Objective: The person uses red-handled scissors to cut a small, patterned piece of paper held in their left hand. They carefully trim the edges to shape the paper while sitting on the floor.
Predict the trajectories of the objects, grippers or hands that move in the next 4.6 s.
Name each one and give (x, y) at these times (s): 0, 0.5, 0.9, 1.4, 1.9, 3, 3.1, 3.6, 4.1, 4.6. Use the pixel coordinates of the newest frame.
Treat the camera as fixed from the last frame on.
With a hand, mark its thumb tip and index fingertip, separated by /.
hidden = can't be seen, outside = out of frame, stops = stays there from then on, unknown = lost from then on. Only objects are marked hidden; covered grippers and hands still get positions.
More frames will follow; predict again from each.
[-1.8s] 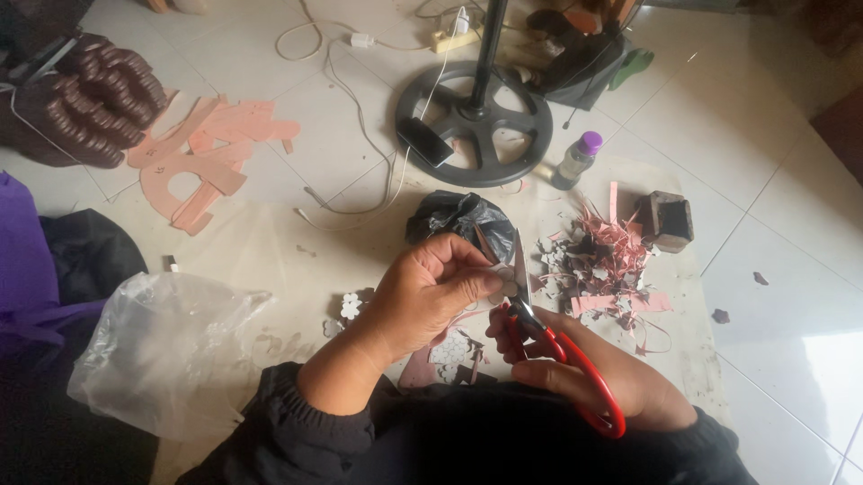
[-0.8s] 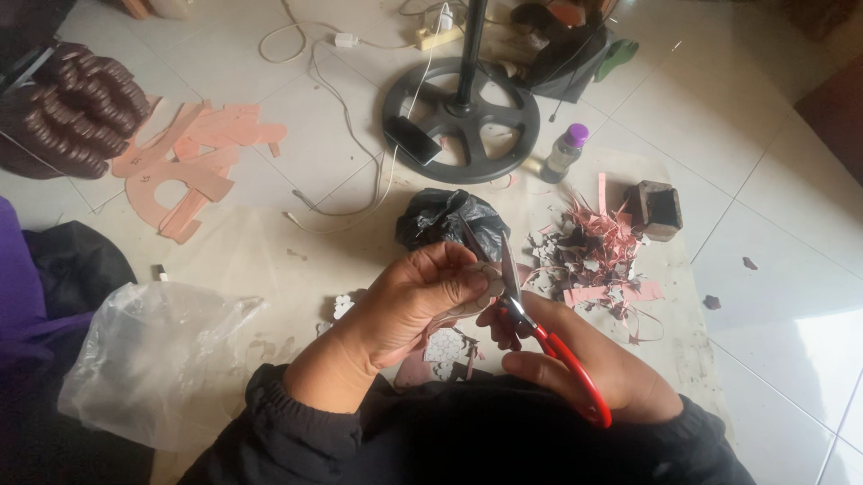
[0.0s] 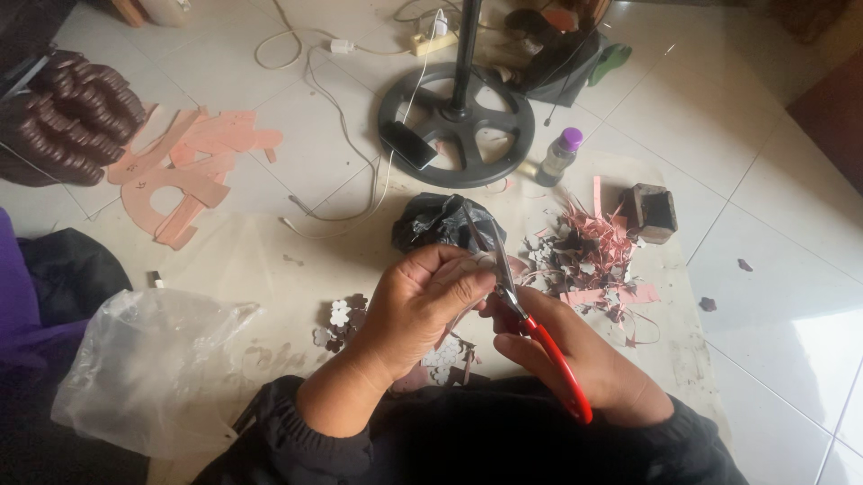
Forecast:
red-handled scissors: (523, 317) (518, 315) (517, 315) (514, 311) (516, 309) (531, 302) (530, 293) (509, 303) (512, 305) (514, 296)
pink and white flower-patterned paper: (472, 272) (468, 270) (463, 265) (463, 261) (463, 262) (458, 257) (458, 238) (445, 240) (443, 249) (457, 238)
left hand: (486, 278)/(485, 270) (482, 268)/(487, 266) (478, 265)/(483, 262) (475, 261)/(480, 258) (472, 259)/(479, 256) (440, 252)/(467, 234) (429, 248)/(461, 213) (468, 241)/(465, 228) (466, 253)/(464, 229) (460, 257)/(455, 226)
right hand: (500, 341)/(488, 312) (500, 342)/(490, 323) (505, 347)/(490, 325) (502, 343)/(502, 334) (505, 342)/(513, 337) (519, 323)/(530, 326) (518, 313)/(524, 322) (494, 323)/(492, 334) (496, 328)/(501, 331) (497, 313)/(494, 328)

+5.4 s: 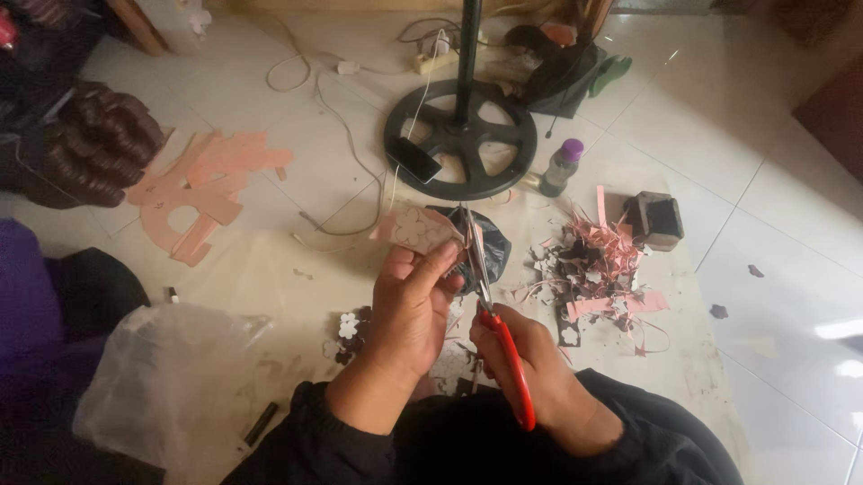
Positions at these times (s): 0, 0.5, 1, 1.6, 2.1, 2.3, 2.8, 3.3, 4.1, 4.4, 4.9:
red-handled scissors: (491, 315) (491, 322) (499, 318) (497, 317) (507, 318) (510, 316) (520, 316) (523, 314) (521, 313) (524, 315) (528, 319)
pink and white flower-patterned paper: (418, 230) (408, 253) (416, 261) (420, 265) (426, 264) (428, 262) (430, 255) (430, 249) (441, 226) (444, 225) (449, 224)
left hand: (438, 243)/(436, 233) (446, 250)/(443, 233) (454, 253)/(452, 238) (458, 264)/(462, 250) (469, 261)/(467, 240) (470, 260)/(468, 239) (471, 260)/(463, 235) (472, 259)/(468, 237) (472, 254)/(475, 271) stops
right hand: (477, 332)/(479, 344) (472, 346)/(479, 341) (479, 343)/(482, 331) (477, 341)/(478, 331) (491, 343)/(490, 334) (492, 342)/(494, 338) (507, 342)/(510, 338) (512, 338)/(518, 335) (506, 339)/(511, 339) (509, 339)/(518, 341) (517, 345)/(520, 341)

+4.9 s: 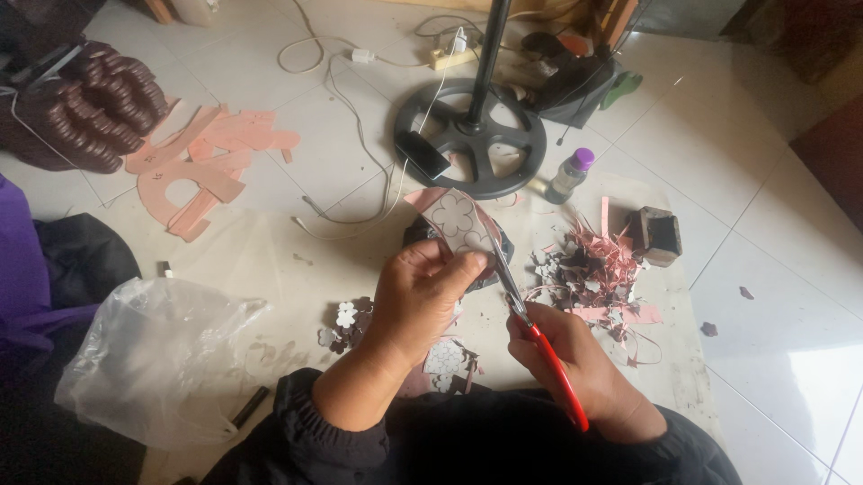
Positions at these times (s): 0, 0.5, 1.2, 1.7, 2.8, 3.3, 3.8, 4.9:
pink and white flower-patterned paper: (456, 220) (464, 213) (469, 213) (468, 215) (465, 224) (474, 228) (469, 227) (469, 262)
left hand: (476, 257)/(478, 270) (482, 260)/(491, 265) (480, 262)/(495, 264) (477, 266)/(487, 273) (467, 274)/(479, 275) (476, 272)/(480, 278) (472, 269)/(473, 276) (504, 276)/(512, 258)
right hand: (514, 348)/(518, 345) (511, 343)/(517, 346) (514, 345)/(524, 347) (517, 351)/(526, 353) (517, 359)/(527, 355) (519, 358)/(522, 353) (516, 357)/(523, 354) (516, 349)/(502, 324)

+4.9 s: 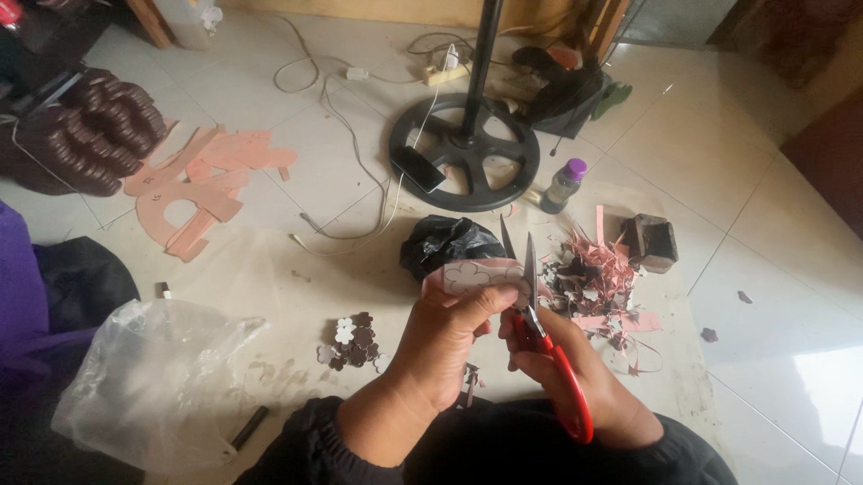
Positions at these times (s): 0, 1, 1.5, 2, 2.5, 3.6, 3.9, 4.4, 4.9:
red-handled scissors: (538, 331) (527, 335) (527, 333) (523, 331) (528, 334) (524, 328) (526, 326) (519, 336) (522, 336)
pink and white flower-patterned paper: (473, 278) (461, 275) (466, 279) (461, 280) (453, 276) (451, 247) stops
left hand: (507, 290)/(515, 273) (499, 282)/(501, 271) (503, 282)/(506, 270) (499, 280)/(506, 266) (493, 284)/(493, 268) (486, 275)/(495, 273) (487, 271)/(498, 270) (482, 274)/(490, 270) (480, 274)/(492, 276)
right hand: (519, 362)/(505, 337) (506, 363)/(493, 332) (506, 362)/(494, 336) (501, 357)/(500, 347) (511, 362)/(513, 351) (509, 356)/(511, 349) (510, 355)/(514, 348) (504, 359)/(509, 351) (510, 360)/(516, 356)

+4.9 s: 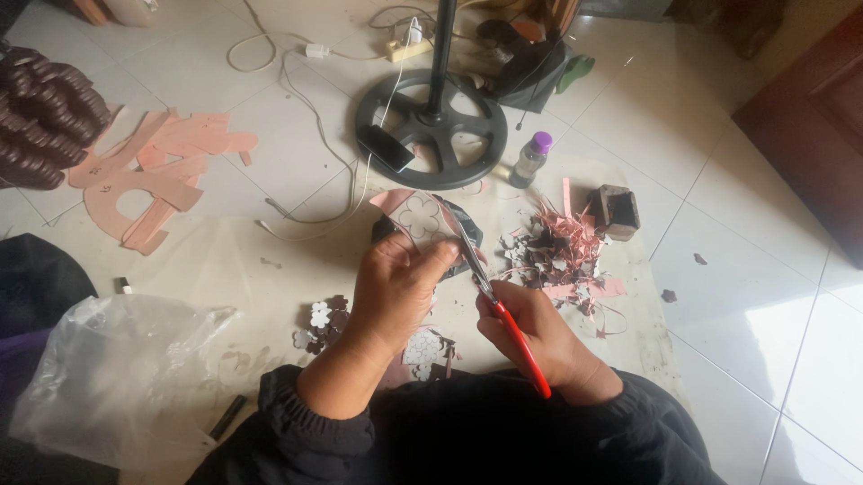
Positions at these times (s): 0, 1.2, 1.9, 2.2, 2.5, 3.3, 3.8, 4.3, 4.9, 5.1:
pink and white flower-patterned paper: (419, 217) (441, 212) (455, 198) (456, 201) (453, 200) (454, 199) (469, 198) (469, 205) (485, 205) (482, 207)

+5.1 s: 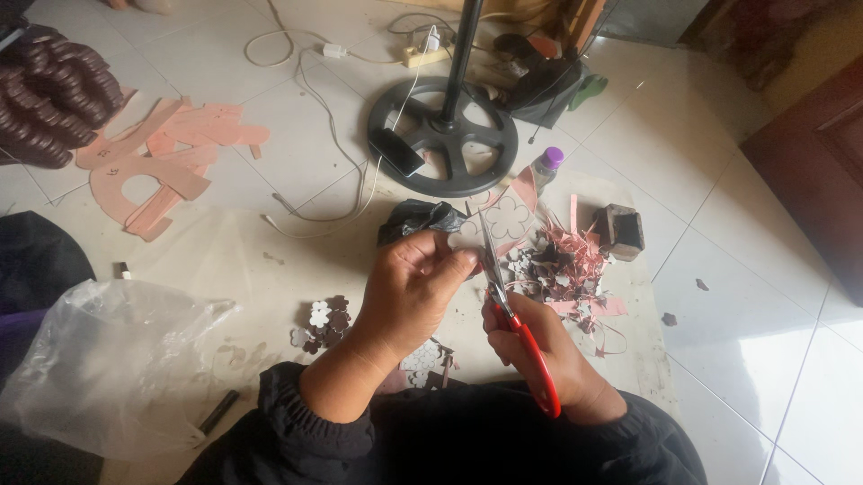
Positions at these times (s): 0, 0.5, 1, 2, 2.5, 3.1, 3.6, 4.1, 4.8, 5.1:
pink and white flower-patterned paper: (499, 221) (495, 229) (493, 231) (486, 239) (498, 240) (503, 241) (493, 229) (475, 236) (469, 229) (466, 230)
left hand: (470, 255)/(480, 255) (459, 258)/(470, 262) (460, 253)/(471, 259) (452, 262)/(458, 268) (467, 264)/(473, 269) (461, 257)/(458, 247) (463, 265)/(466, 256) (472, 272)/(473, 271) (478, 265)/(484, 267) (477, 267)/(481, 266)

